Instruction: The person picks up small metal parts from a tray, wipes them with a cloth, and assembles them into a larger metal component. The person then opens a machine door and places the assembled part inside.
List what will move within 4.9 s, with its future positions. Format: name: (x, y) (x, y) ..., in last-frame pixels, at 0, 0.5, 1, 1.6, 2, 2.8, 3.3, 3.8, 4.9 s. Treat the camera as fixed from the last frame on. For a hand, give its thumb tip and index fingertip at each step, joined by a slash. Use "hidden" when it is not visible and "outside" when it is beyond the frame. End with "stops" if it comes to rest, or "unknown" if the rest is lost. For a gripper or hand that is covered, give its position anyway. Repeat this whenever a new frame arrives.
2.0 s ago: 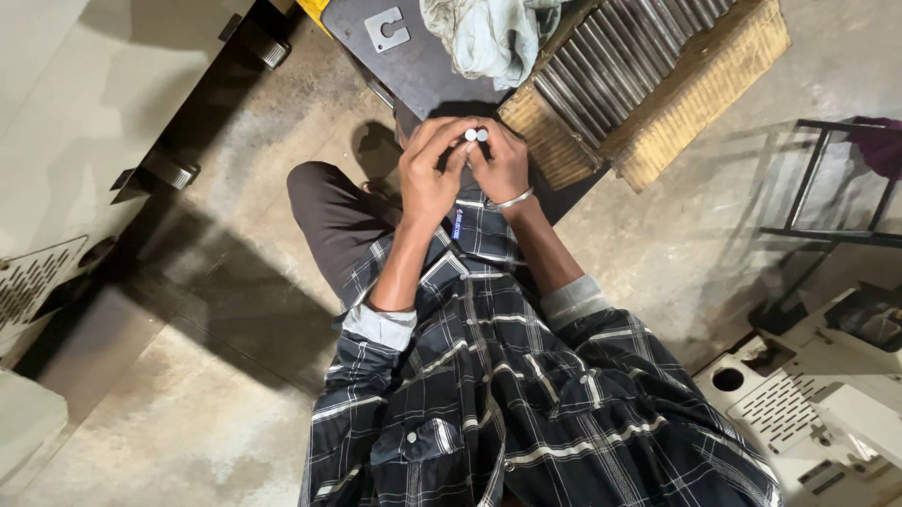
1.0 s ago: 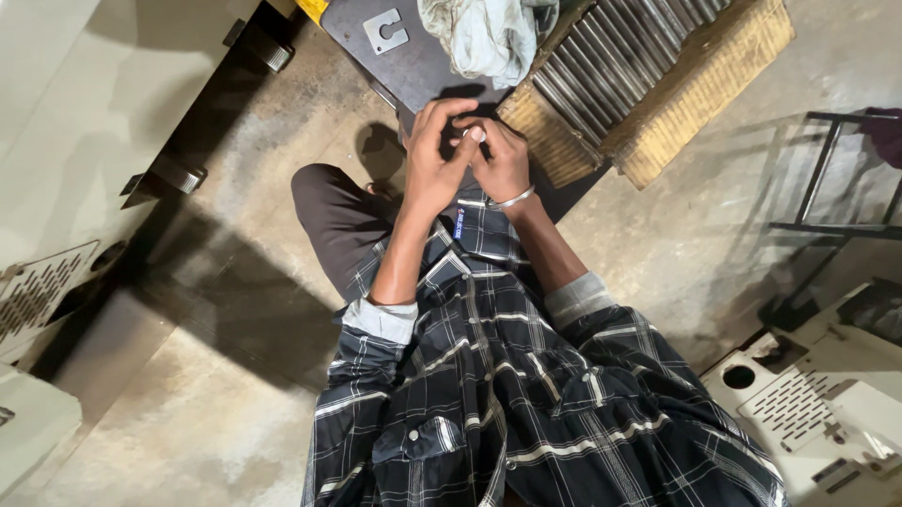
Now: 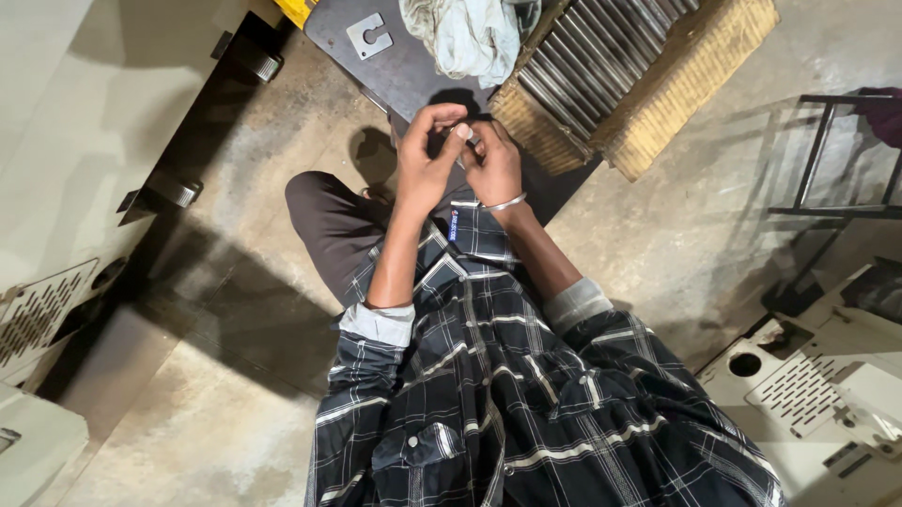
short steel rod: (459, 134) (462, 137) (465, 138) (465, 134) (457, 129) (397, 176) (392, 152) (357, 173) (374, 140)
short steel rod: (469, 135) (472, 137) (474, 140) (475, 134) (471, 126) (410, 185) (402, 167) (376, 179) (403, 163)
left hand: (463, 129)/(459, 111) (466, 133)/(461, 113) (468, 134)/(464, 117) (469, 131)/(465, 117) (468, 120)/(465, 109) (382, 156)/(384, 144) (398, 168)/(401, 174) (381, 145)/(387, 157) (399, 121)/(401, 138)
right hand: (463, 146)/(469, 131) (465, 142)/(469, 134) (468, 142)/(468, 131) (462, 147)/(468, 129) (464, 129)/(458, 123) (401, 203)/(398, 189) (386, 196)/(394, 185) (371, 181)/(383, 174) (390, 170)/(402, 169)

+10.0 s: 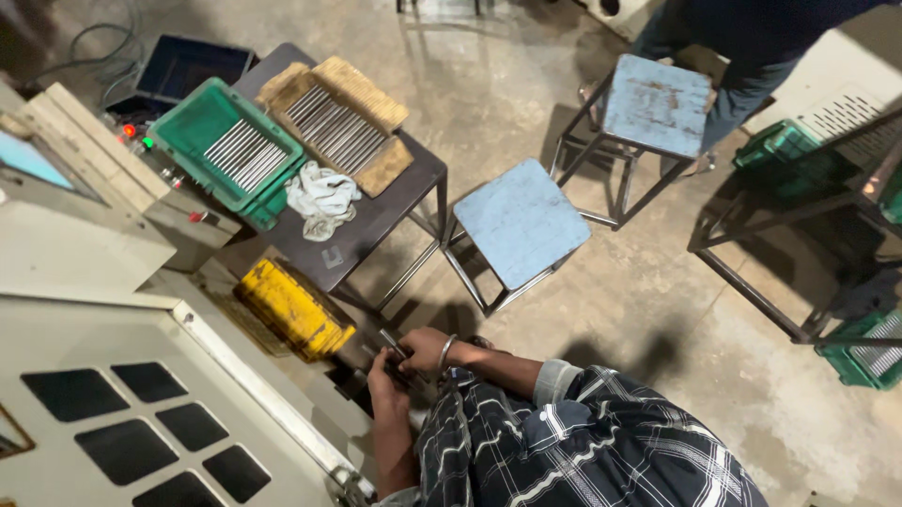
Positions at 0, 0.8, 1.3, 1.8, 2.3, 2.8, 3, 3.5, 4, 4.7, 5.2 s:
short steel rod: (393, 369) (409, 369) (410, 375) (389, 399) (347, 464) outside outside outside outside outside outside
short steel rod: (402, 353) (411, 353) (418, 360) (393, 394) (328, 503) outside outside outside outside outside outside
left hand: (380, 348)/(390, 347) (392, 346)/(402, 345) (393, 350)/(406, 348) (353, 378)/(392, 371) (326, 465)/(343, 455) outside outside outside outside outside outside
right hand: (402, 370)/(402, 357) (414, 368)/(413, 356) (416, 371)/(414, 360) (408, 398)/(375, 338) outside/(280, 478) outside outside outside outside outside outside

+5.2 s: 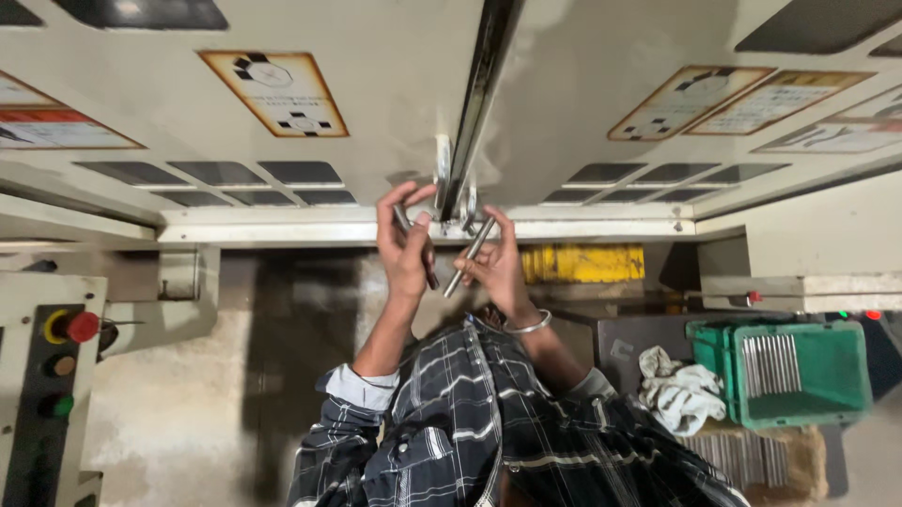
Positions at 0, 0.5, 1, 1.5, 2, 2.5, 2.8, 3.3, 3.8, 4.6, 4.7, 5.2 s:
short steel rod: (414, 245) (424, 224) stops
short steel rod: (469, 256) (454, 268) (447, 266) (452, 264) hidden hidden hidden hidden hidden hidden hidden hidden
left hand: (425, 216)/(409, 187) (446, 218)/(444, 199) stops
right hand: (459, 260)/(487, 208) (447, 272)/(471, 226) (450, 275)/(454, 241) (433, 256)/(432, 223) (422, 253)/(424, 229) stops

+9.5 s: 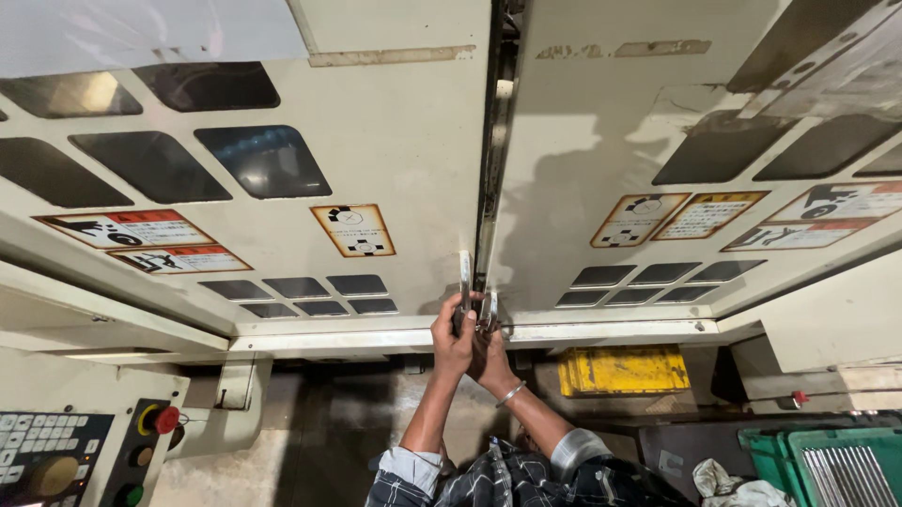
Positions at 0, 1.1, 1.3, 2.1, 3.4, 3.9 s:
short steel rod: (457, 321) (459, 319) (458, 320) (460, 318) hidden (407, 371)
left hand: (472, 310)/(470, 294) (474, 310)/(471, 293) (474, 309)/(470, 292) (475, 310)/(471, 292) (514, 345)/(546, 343) (449, 329)/(469, 320)

